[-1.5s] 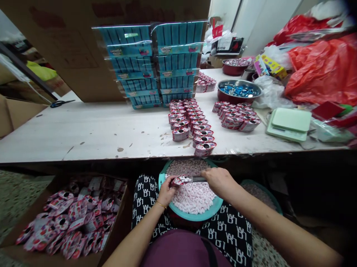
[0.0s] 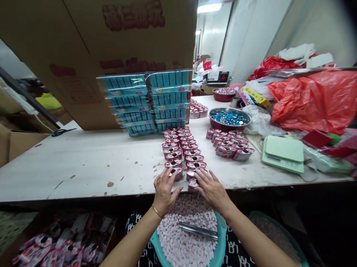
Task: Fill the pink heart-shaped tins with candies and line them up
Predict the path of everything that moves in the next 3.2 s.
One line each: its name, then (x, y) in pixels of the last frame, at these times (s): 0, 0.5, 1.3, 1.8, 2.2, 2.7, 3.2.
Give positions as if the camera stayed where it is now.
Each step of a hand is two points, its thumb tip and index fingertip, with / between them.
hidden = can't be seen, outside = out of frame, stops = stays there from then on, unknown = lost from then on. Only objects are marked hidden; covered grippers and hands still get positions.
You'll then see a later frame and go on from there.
left hand: (179, 186)/(177, 171) (143, 174)/(137, 167) (145, 176)/(138, 168) (146, 176)/(138, 168) (146, 176)/(138, 167) (146, 159)/(142, 154) (159, 128)/(158, 134)
right hand: (198, 187)/(194, 173) (194, 173)/(194, 160) (186, 154)/(188, 147) (180, 144)/(183, 139) (179, 134)/(179, 132) (190, 139)/(190, 132) (179, 122)/(181, 127)

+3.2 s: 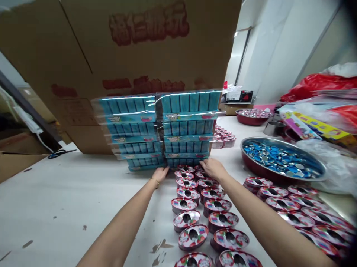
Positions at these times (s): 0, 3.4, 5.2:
left hand: (170, 166)/(169, 174) (195, 153)/(206, 152) (133, 168)/(122, 161)

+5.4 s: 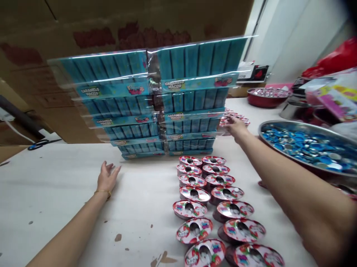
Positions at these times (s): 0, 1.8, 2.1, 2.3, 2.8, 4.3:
stack of blue candy trays: (194, 100) (191, 109) stops
left hand: (121, 166)/(107, 161) (251, 199)/(231, 169) (240, 185)/(223, 162) (210, 178)/(199, 161) (186, 237)/(176, 206) unknown

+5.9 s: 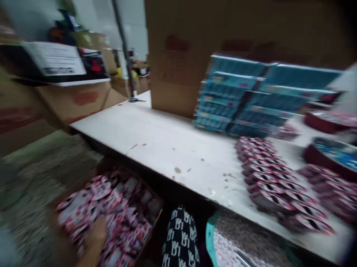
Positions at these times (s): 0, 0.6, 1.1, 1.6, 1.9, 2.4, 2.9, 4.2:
narrow metal scoop: (245, 260) outside outside (240, 252) (246, 247) (265, 261) outside outside
pink oval candy tin: hidden (175, 230) outside outside (235, 252) (251, 258) (235, 244) (246, 254)

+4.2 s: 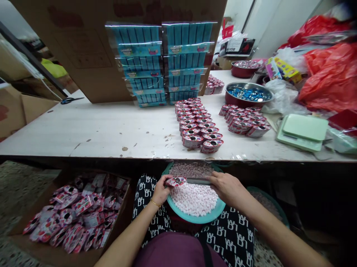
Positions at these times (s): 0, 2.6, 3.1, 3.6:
narrow metal scoop: (199, 181) hidden (207, 192) (207, 192)
pink oval candy tin: (176, 182) hidden (211, 156) (213, 152)
right hand: (213, 185)/(208, 184) (189, 103)/(189, 102) (221, 154)/(214, 145) (220, 154)/(215, 142)

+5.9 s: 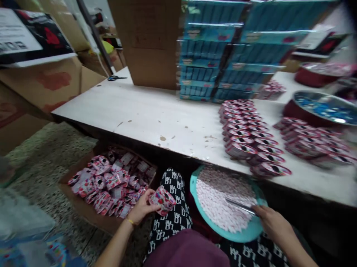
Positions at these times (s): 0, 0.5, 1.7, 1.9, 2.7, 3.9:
narrow metal scoop: (242, 206) (227, 196) (222, 200) (225, 199) hidden (253, 200)
pink oval candy tin: (162, 200) (189, 191) (208, 189) (204, 182) (217, 189) (223, 188)
left hand: (158, 206)/(158, 192) (193, 202)/(188, 185) (213, 197)/(209, 183) (209, 191)/(203, 177) (215, 194)/(220, 186) (222, 196)/(226, 185)
right hand: (264, 214)/(254, 210) (227, 198)/(221, 196) (234, 204)/(223, 199) (233, 202)/(223, 198) unknown

